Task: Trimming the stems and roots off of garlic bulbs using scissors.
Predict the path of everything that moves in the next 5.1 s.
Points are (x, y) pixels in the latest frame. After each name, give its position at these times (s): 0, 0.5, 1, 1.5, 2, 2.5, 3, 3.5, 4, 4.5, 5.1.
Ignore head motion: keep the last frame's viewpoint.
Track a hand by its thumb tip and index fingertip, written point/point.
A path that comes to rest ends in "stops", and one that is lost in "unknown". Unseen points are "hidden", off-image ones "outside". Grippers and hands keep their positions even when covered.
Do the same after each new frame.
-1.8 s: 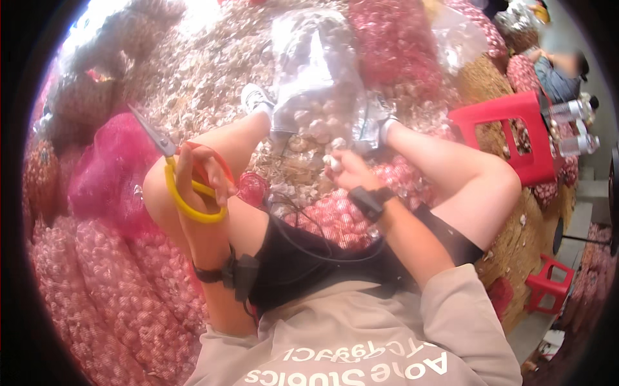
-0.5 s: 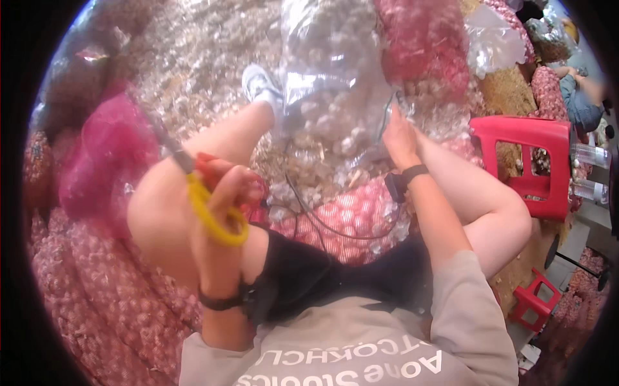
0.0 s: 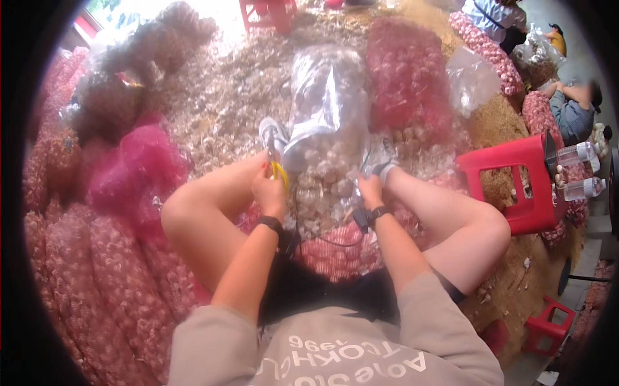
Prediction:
scissors with yellow and orange handles: (274, 166) (278, 147) (231, 21) (238, 68) (275, 133) (276, 141) (215, 99) (194, 100) (210, 71) (225, 68) (245, 61)
clear plastic bag of garlic: (329, 116) (335, 119) (328, 65) (329, 97) (329, 119) (329, 124) stops
left hand: (283, 170)/(275, 167) (280, 149)/(275, 147) (239, 26)/(247, 23) (248, 79)/(254, 70) (272, 145)/(274, 139) (282, 147)/(272, 140) (242, 96)/(242, 101) (207, 120)/(208, 101) (231, 91)/(232, 81) (236, 72)/(239, 73) (253, 69)/(259, 71)
right hand: (359, 170)/(368, 177) (374, 144)/(370, 159) (417, 34)/(414, 40) (409, 81)/(403, 90) (385, 151)/(384, 160) (377, 160)/(382, 157) (393, 152)/(393, 153) (405, 132)/(407, 121) (411, 121)/(417, 116) (414, 111)/(418, 111) (419, 99)/(420, 101)

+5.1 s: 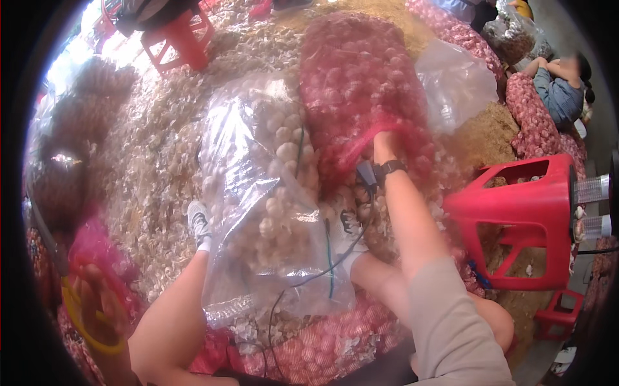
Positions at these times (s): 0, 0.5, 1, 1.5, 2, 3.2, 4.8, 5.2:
scissors with yellow and orange handles: (71, 282) (66, 287) (73, 290) hidden (74, 308) (75, 306) (85, 315) (96, 318)
left hand: (85, 287)/(96, 267) (87, 283)/(96, 265) (86, 292)/(94, 274) (120, 171)/(145, 151) (94, 319)/(98, 302) (100, 313)/(93, 283) (107, 326)/(102, 293) (117, 325)/(114, 301)
right hand: (380, 126)/(381, 126) (382, 121)/(387, 122) (348, 138)/(355, 132) (355, 154)/(360, 144) (343, 163)/(344, 152) (356, 151)/(361, 145) (334, 135)/(337, 143) (335, 146)/(342, 161)

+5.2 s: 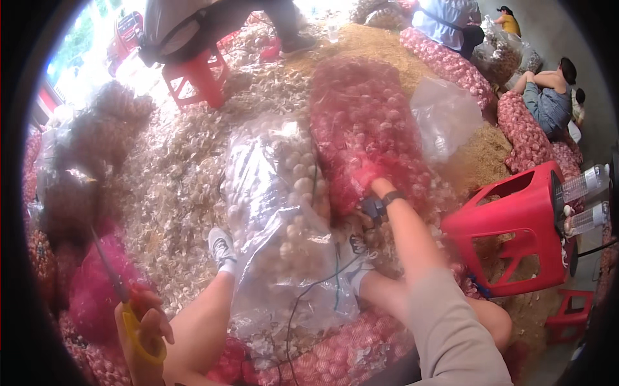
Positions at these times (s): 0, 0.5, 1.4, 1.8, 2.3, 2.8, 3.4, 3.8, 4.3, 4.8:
scissors with yellow and orange handles: (128, 305) (150, 332) outside hidden hidden hidden hidden hidden hidden hidden
red mesh sack of garlic: (364, 133) (379, 130) stops
handful of garlic bulbs: hidden (445, 231) hidden outside outside outside outside outside stops
left hand: (151, 313)/(149, 293) (188, 347)/(182, 325) unknown
right hand: (351, 176)/(357, 191) (435, 229)/(434, 207) unknown

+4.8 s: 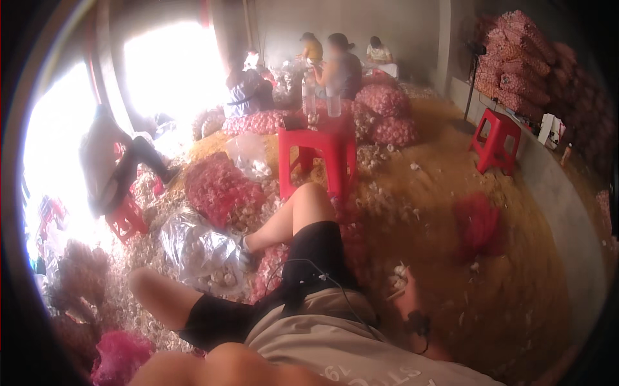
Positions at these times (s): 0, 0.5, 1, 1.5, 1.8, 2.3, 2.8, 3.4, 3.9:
left hand: (203, 352)/(232, 316) (185, 343)/(205, 306) (157, 333)/(165, 291) (140, 328)/(142, 286) (134, 326)/(132, 285) (125, 327)/(119, 287) (99, 349)/(86, 312) unknown

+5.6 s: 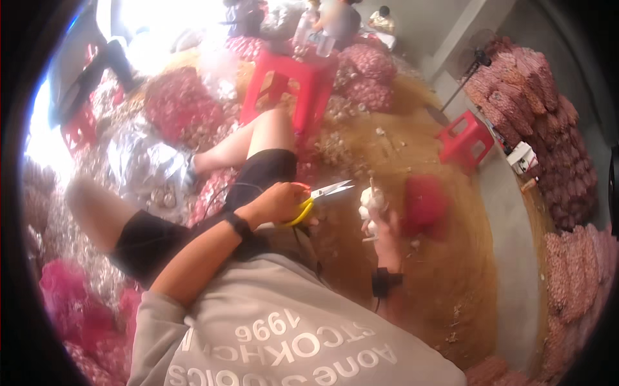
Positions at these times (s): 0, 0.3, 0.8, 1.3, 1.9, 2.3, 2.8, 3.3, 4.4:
scissors with yellow and orange handles: (310, 200) (313, 207) (314, 206) (310, 181) (306, 188) (304, 191) (303, 191) (294, 179) (291, 177)
handful of garlic bulbs: (370, 207) (358, 211) (352, 210) (346, 211) (327, 214) (322, 216) (322, 214) (338, 220) (316, 217)
left hand: (308, 203)/(307, 191) (310, 212)/(311, 198) (312, 209)/(309, 199) (324, 195)/(321, 196) (321, 201)/(313, 204) (317, 203)/(312, 207) (314, 200)/(314, 207) (304, 181)/(311, 196) (309, 188)/(306, 195)
right hand: (371, 208)/(375, 195) (355, 211)/(358, 194) (351, 209)/(354, 194) (348, 209)/(349, 197) (338, 204)/(330, 196) (333, 202)/(324, 206) (334, 200)/(331, 200) (340, 201)/(340, 193) (327, 200)/(314, 197)

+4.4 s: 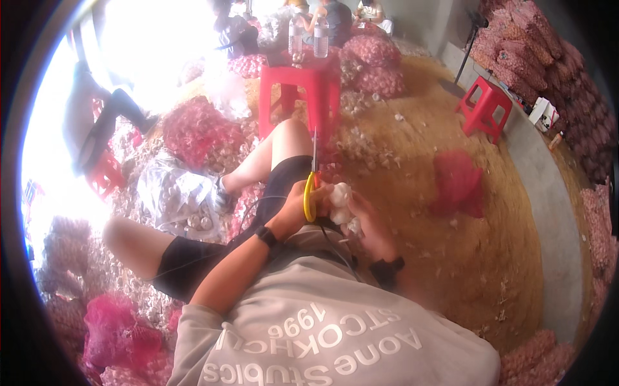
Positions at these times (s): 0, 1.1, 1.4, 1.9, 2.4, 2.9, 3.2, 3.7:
scissors with yellow and orange handles: (312, 179) (113, 240) (114, 246) (157, 223) (270, 192) (322, 197) (323, 204) (322, 209)
handful of garlic bulbs: (343, 212) (212, 204) (222, 210) (279, 167) (351, 177) (381, 190) (375, 191) (369, 193)
left hand: (331, 186)/(330, 193) (138, 242)/(125, 232) (137, 244)/(129, 235) (168, 222)/(165, 221) (281, 205)/(273, 192) (329, 222)/(320, 195) (327, 228)/(320, 196) (326, 227)/(319, 201)
right hand: (351, 194)/(338, 194) (201, 202)/(206, 210) (213, 201)/(213, 207) (282, 160)/(268, 148) (357, 170)/(344, 157) (382, 184)/(375, 167) (377, 188)/(374, 168) (365, 195)/(367, 173)

